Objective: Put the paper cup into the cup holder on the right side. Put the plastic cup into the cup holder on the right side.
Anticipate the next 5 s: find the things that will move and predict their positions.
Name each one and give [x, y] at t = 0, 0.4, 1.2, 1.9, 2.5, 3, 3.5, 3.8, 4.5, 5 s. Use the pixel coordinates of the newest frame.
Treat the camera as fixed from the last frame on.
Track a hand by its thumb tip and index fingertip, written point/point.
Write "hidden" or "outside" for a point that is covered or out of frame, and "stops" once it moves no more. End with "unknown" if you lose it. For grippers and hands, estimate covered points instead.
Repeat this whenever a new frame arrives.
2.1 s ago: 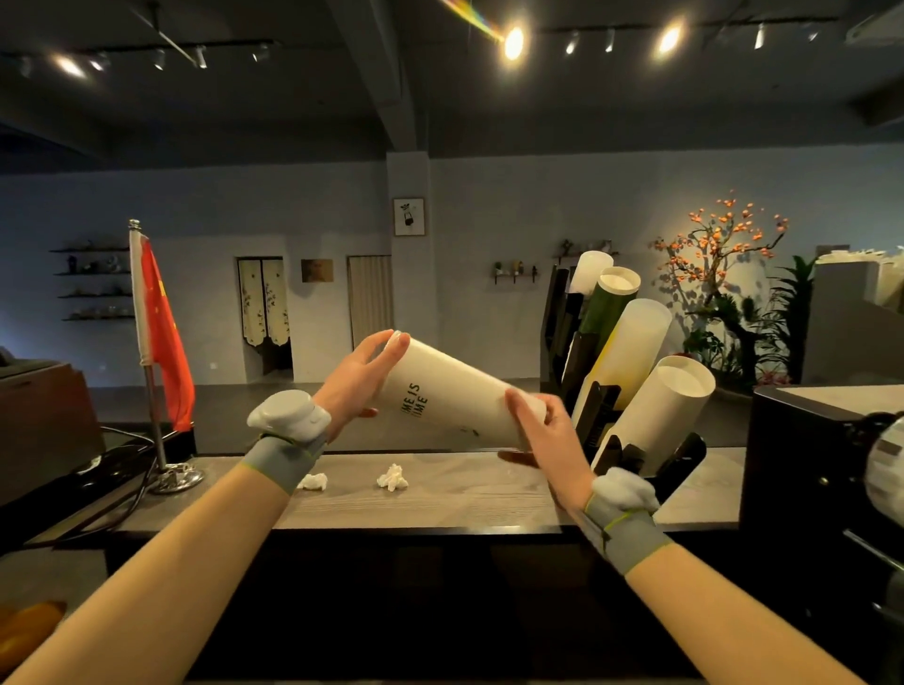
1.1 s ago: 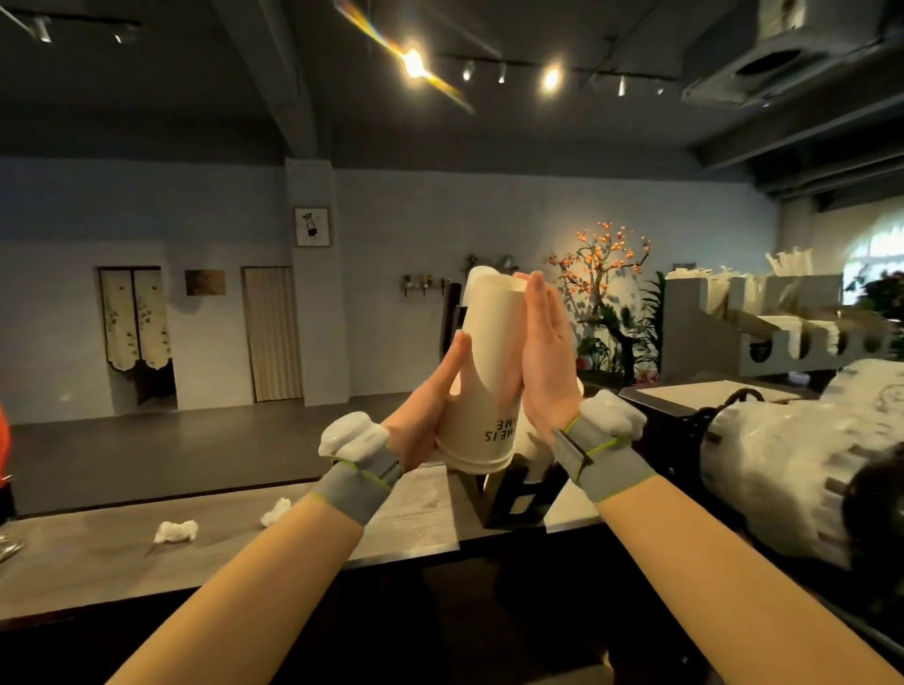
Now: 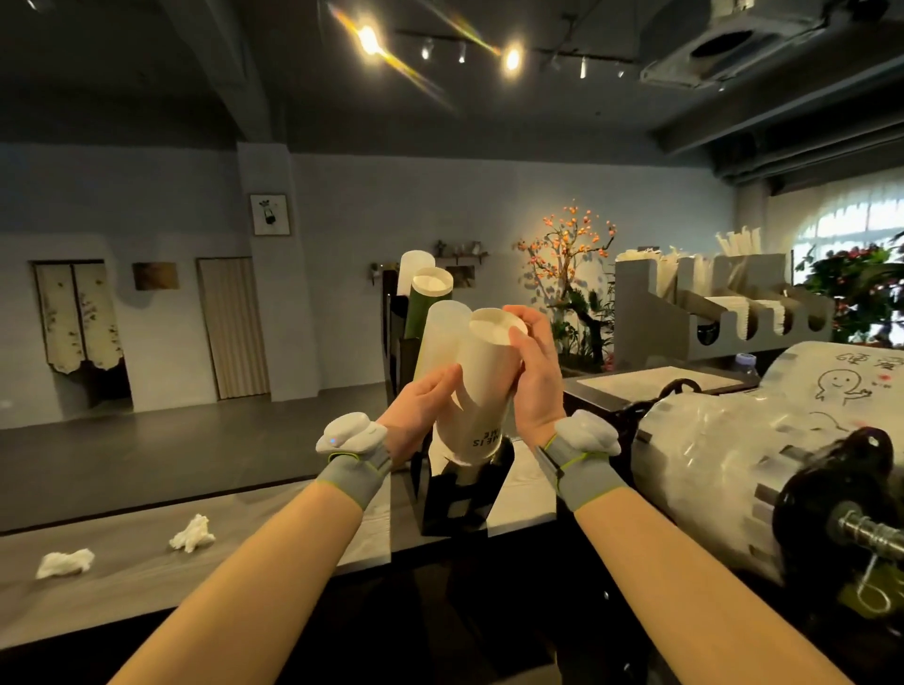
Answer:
white paper cup stack with lettering: [483, 384] [470, 403] [480, 405] stops
translucent printed plastic cup: hidden hidden outside outside outside outside [201, 534] [136, 487] [26, 448] outside
left hand: [463, 362]/[481, 380] [446, 395]/[461, 389] [355, 390]/[372, 404] [262, 643]/[279, 646] outside outside [224, 482]/[254, 458] [177, 372]/[199, 351] [76, 326]/[97, 328] outside/[20, 359]
right hand: [509, 326]/[500, 313] [486, 367]/[480, 349] [460, 345]/[457, 312] [327, 615]/[327, 579] outside outside [313, 430]/[270, 458] [255, 336]/[248, 366] [196, 434]/[173, 455] [178, 445]/[193, 453]

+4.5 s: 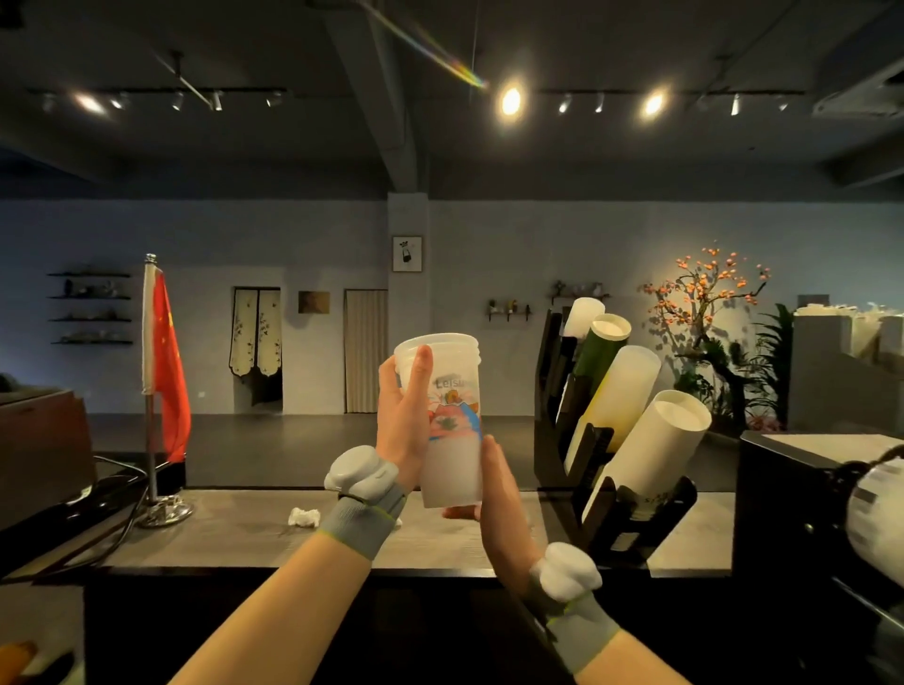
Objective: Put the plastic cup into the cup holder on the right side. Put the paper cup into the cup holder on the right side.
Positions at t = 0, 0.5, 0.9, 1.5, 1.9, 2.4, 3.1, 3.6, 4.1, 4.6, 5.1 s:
translucent printed plastic cup: [446, 419] [408, 421] [432, 430] [499, 402] [567, 287] [613, 246] [598, 280] [588, 309] [589, 306] [584, 314] [584, 314]
left hand: [426, 349]/[422, 351] [345, 347]/[374, 367] [378, 392]/[424, 440] [487, 348]/[525, 401] [543, 251]/[573, 279] [603, 218]/[595, 234] [594, 267]/[593, 274] [581, 312]/[577, 311] [578, 306]/[578, 312] [528, 264]/[523, 278] [310, 398]/[312, 422]
right hand: [481, 430]/[454, 444] [468, 437]/[462, 445] [497, 354]/[503, 365] [533, 310]/[523, 309] [581, 207]/[559, 215] [633, 189]/[617, 192] [614, 246]/[605, 245] [600, 293]/[592, 289] [601, 290]/[594, 288] [573, 245]/[565, 245] [358, 393]/[352, 390]

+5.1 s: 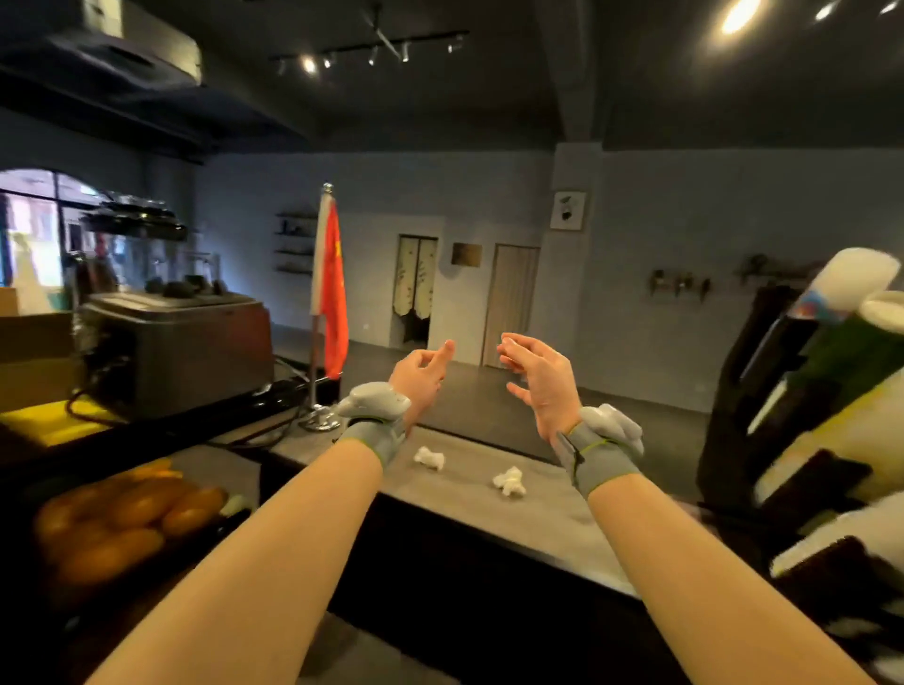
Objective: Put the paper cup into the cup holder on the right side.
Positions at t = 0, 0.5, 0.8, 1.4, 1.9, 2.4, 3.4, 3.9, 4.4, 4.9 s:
green paper cup stack: hidden [218, 644] [218, 644] [222, 634] [304, 500] [570, 387] [819, 347] [746, 318] [727, 280] [746, 300]
left hand: [453, 339]/[451, 365] [173, 496]/[184, 515] [167, 560]/[175, 574] [197, 577]/[203, 600] [275, 433]/[287, 463] [541, 288]/[545, 319] [851, 196]/[806, 235] [720, 198]/[693, 209] [607, 215]/[614, 248] [604, 292]/[627, 314]
right hand: [505, 342]/[499, 337] [242, 525]/[252, 514] [237, 565]/[260, 549] [250, 582]/[260, 579] [333, 442]/[332, 445] [639, 284]/[611, 312] [873, 328]/[810, 340] [792, 401]/[726, 402] [877, 275]/[874, 301] outside

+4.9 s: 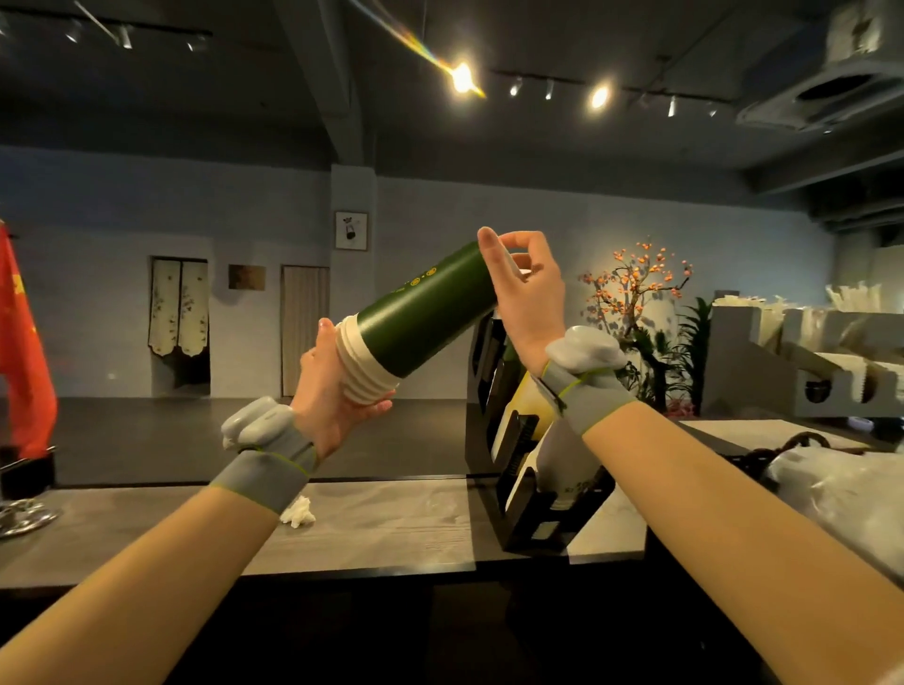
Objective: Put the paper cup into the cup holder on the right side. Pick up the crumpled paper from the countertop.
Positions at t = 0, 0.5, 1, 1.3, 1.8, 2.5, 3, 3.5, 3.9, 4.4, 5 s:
green paper cup stack: [421, 316] [462, 317] [516, 263] [539, 232] [549, 271] [530, 322] [526, 335] stops
left hand: [323, 319]/[355, 334] [404, 318]/[444, 353] [494, 244]/[523, 285] [542, 205]/[524, 240] [548, 243]/[536, 275] [517, 322]/[519, 325] [504, 306]/[503, 321] [425, 265]/[430, 290] [254, 306]/[267, 333] [121, 392]/[129, 414] [166, 436]/[168, 451]
right hand: [484, 230]/[493, 243] [525, 222]/[501, 239] [569, 172]/[529, 193] [587, 160]/[559, 163] [582, 210]/[567, 206] [555, 284]/[544, 281] [548, 270]/[542, 258] [500, 225]/[488, 224] [349, 293]/[341, 291] [236, 377]/[245, 372] [249, 425]/[265, 420]

